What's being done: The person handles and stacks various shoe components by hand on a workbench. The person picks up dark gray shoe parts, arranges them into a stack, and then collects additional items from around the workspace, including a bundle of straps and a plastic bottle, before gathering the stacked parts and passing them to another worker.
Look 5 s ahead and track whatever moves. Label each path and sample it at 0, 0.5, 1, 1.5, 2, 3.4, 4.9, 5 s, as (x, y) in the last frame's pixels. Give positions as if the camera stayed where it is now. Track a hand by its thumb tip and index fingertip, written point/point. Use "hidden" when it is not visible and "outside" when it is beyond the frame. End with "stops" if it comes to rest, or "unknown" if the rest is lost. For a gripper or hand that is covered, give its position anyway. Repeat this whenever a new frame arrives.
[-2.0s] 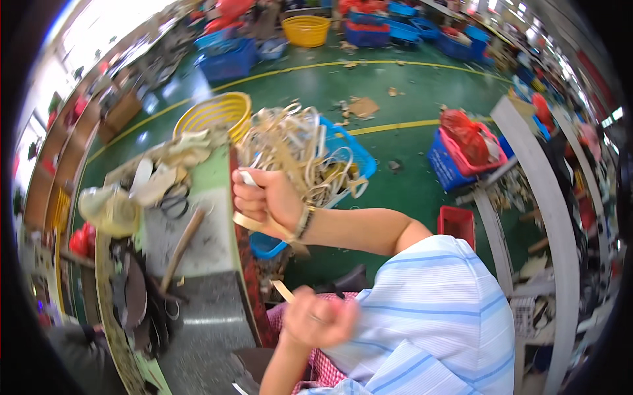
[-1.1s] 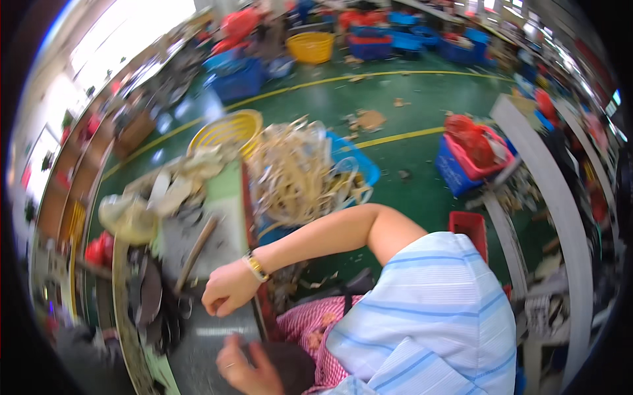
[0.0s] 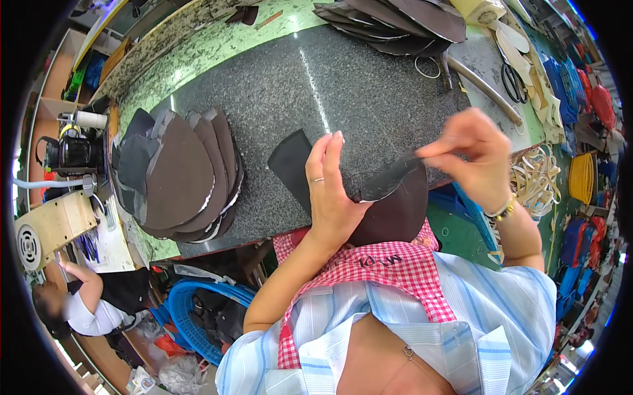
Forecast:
stack of brown shoe uppers: (180, 176) (180, 176) (180, 176) (180, 176) (180, 176) (179, 169) (199, 177) (192, 173)
blue-tipped marking pen: hidden hidden hidden hidden hidden (192, 75) (247, 116) (236, 116)
left hand: (377, 186)/(354, 143) (374, 203)/(378, 175) (373, 196)/(378, 166) (355, 188)/(365, 171) (360, 196)/(368, 177) (188, 202)/(144, 213) (244, 197)/(208, 172) (243, 197)/(209, 173)
right hand: (434, 155)/(443, 138) (352, 145)/(346, 125) (391, 159)/(382, 133) (401, 170)/(383, 149) (404, 181)/(383, 164) (193, 80)/(190, 75) (236, 145)/(231, 144) (226, 138)/(221, 138)

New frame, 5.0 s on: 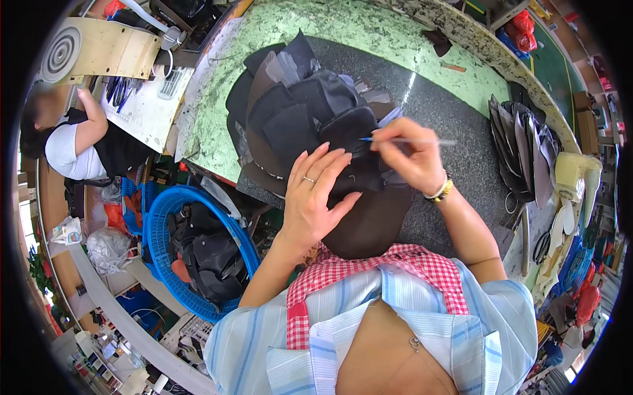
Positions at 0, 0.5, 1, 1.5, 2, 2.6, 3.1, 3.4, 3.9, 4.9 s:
stack of brown shoe uppers: (316, 133) (309, 131) (314, 144) (318, 141) (321, 137) (325, 148) (329, 152) (324, 154) (324, 157) (322, 165)
blue-tipped marking pen: (408, 141) (408, 139) (391, 194) (381, 185) (392, 160) (417, 131) (391, 195) (398, 157) (369, 131) (397, 160)
left hand: (350, 193)/(348, 158) (351, 172)/(336, 135) (356, 246)/(359, 222) (351, 222)/(353, 197) (292, 152)/(270, 123) (308, 197)/(244, 180) (332, 192)/(317, 138) (329, 191)/(318, 145) (329, 182)/(317, 173) (324, 174)/(315, 143)
right hand: (384, 147)/(380, 142) (388, 136)/(385, 130) (382, 193)/(374, 190) (374, 184)/(369, 181) (375, 186)/(380, 160) (403, 126)/(394, 101) (377, 186)/(364, 176) (369, 161)/(360, 159) (350, 150)/(341, 126) (392, 177)/(385, 155)

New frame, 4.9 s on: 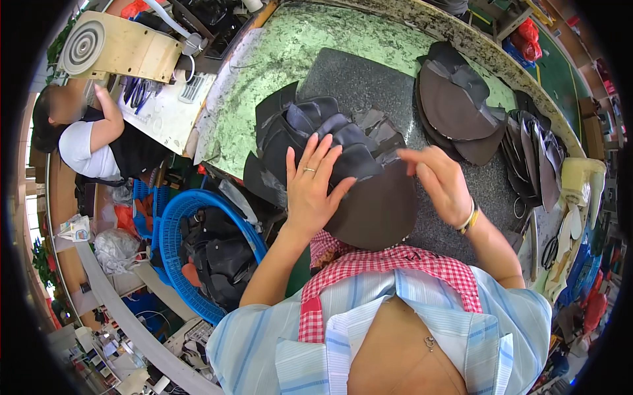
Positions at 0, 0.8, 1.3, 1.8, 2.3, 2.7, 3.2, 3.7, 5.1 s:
stack of brown shoe uppers: (344, 168) (346, 167) (343, 167) (336, 167) (339, 164) (330, 166) (328, 149) (328, 163) (326, 163)
blue-tipped marking pen: (415, 163) (407, 127) (378, 122) (389, 186) (499, 144) (369, 178) (380, 99) (361, 123) (363, 102)
left hand: (346, 176)/(339, 145) (353, 194)/(351, 174) (357, 197)/(363, 189) (300, 186)/(290, 172) (334, 176)/(329, 154) (324, 180)/(318, 156) (306, 152)/(299, 128) (319, 189)/(312, 167) (302, 162)/(303, 143)
right hand: (411, 179)/(405, 158) (384, 128)/(378, 130) (362, 122)/(350, 119) (374, 193)/(366, 172) (460, 124)/(455, 107) (355, 172)/(350, 172) (353, 100)/(346, 100) (337, 122)/(331, 123) (339, 101)/(335, 96)

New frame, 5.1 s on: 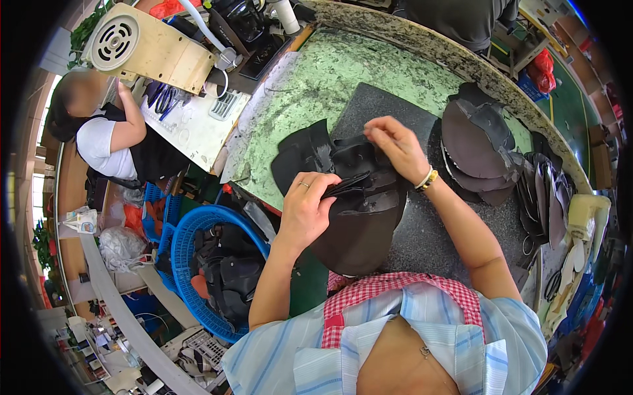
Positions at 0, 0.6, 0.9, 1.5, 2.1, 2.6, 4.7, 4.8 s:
stack of brown shoe uppers: (351, 197) (361, 193) (476, 147) (476, 147) (469, 143) (476, 113) (444, 99) (444, 99)
stack of brown shoe uppers: (544, 197) (544, 197) (544, 197) (544, 197) (544, 197) (544, 197) (473, 221) (474, 220)
blue-tipped marking pen: (394, 143) (423, 217) (541, 133) (427, 181) hidden hidden (482, 252) (501, 243)
left hand: (332, 198)/(336, 182) (325, 180)/(298, 160) (343, 186)/(318, 161) (341, 205)/(311, 178) (449, 102)/(435, 89) (463, 106)/(447, 60) (455, 241)/(478, 200) (457, 240)/(479, 200)
right hand: (371, 140)/(367, 135) (399, 194)/(398, 182) (517, 129)/(527, 108) (401, 181)/(395, 178) (517, 188)/(517, 182) (478, 141)/(502, 127) (479, 236)/(479, 230) (485, 229)/(487, 225)

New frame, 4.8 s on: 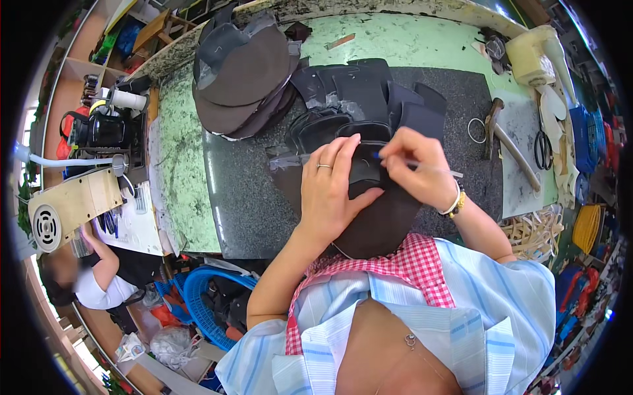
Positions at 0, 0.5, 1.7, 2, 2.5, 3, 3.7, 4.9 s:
stack of brown shoe uppers: (366, 163) (361, 163) (350, 175) (350, 175) (349, 147) (361, 154) (346, 159) (354, 154)
blue-tipped marking pen: (420, 165) (430, 123) (461, 144) (415, 69) (425, 136) (378, 168) (345, 142) (364, 124)
left hand: (370, 189)/(357, 139) (370, 192)/(362, 149) (206, 34)/(176, 19) (203, 46)/(180, 35) (124, 66)/(112, 60) (336, 173)/(313, 138) (122, 129)/(102, 116) (324, 155)/(309, 120)
right hand: (389, 162)/(388, 157) (397, 122)/(391, 122) (438, 131)/(431, 129) (371, 54)/(378, 33) (380, 141)/(397, 91) (364, 165)/(357, 164) (344, 143)/(338, 139) (342, 128)/(338, 127)

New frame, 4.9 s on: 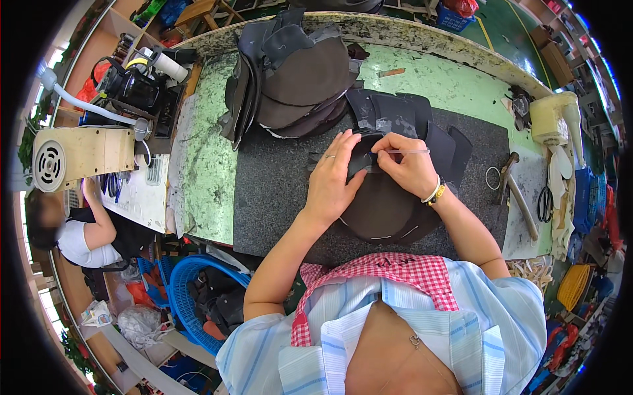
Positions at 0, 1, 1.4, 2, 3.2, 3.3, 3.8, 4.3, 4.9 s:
stack of brown shoe uppers: (391, 178) (383, 177) (391, 180) (387, 182) (366, 183) (367, 184) (366, 188) (363, 188) (388, 173)
blue-tipped marking pen: (404, 152) (429, 141) (407, 151) (484, 160) (412, 177) (434, 163) (449, 142) (472, 156) (493, 170)
left hand: (361, 173)/(357, 137) (346, 169)/(341, 141) (343, 237)/(360, 241) (360, 175)/(361, 167) (324, 178)/(314, 145) (323, 177)/(313, 144) (331, 224)/(330, 224) (349, 253)/(346, 254) (312, 188)/(302, 164)
right hand: (384, 152)/(379, 150) (405, 144)/(399, 143) (387, 155)/(380, 150) (472, 144)/(469, 136) (406, 172)/(404, 170) (410, 163)/(408, 162) (424, 130)/(418, 127) (336, 162)/(328, 152) (479, 154)/(475, 148)

